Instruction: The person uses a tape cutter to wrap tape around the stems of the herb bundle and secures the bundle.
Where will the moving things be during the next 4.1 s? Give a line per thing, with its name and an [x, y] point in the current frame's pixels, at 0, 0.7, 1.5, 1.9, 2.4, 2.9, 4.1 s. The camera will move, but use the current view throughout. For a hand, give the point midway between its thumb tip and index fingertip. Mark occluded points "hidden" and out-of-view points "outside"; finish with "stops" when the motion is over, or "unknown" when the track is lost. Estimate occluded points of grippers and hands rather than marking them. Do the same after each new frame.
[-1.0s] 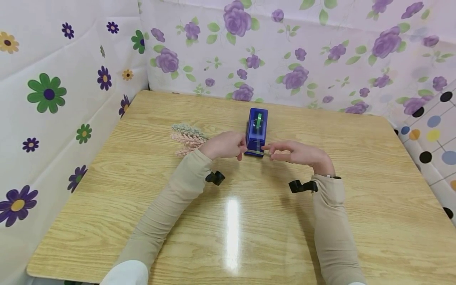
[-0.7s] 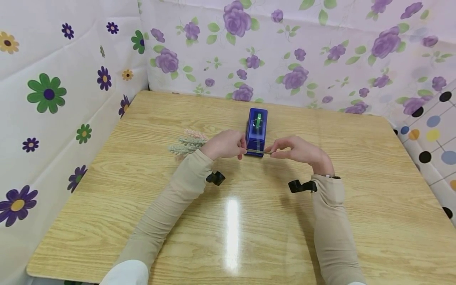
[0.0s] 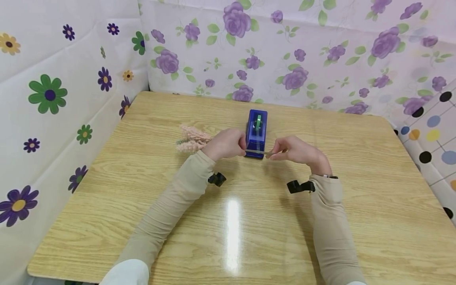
pink and green herb bundle: [221, 146] [221, 147] [222, 146] [221, 158] [222, 164] [223, 159] [224, 151]
left hand: [241, 152] [245, 150] [247, 150] [245, 160] [247, 163] [248, 161] [245, 156]

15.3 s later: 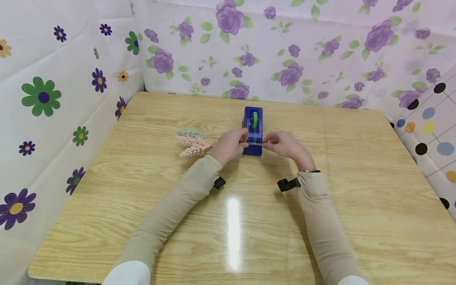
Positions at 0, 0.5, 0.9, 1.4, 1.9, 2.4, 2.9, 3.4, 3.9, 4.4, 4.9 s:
pink and green herb bundle: [221, 142] [219, 142] [213, 140] [213, 139] [215, 130] [215, 121] [224, 102] [220, 102] [214, 105] [221, 125] [221, 135]
left hand: [244, 144] [242, 144] [238, 140] [239, 140] [240, 138] [235, 124] [242, 124] [233, 120] [221, 121] [220, 139] [217, 148]
right hand: [259, 146] [260, 144] [256, 137] [248, 140] [253, 141] [256, 138] [253, 128] [236, 137] [222, 152] [217, 169] [217, 176]

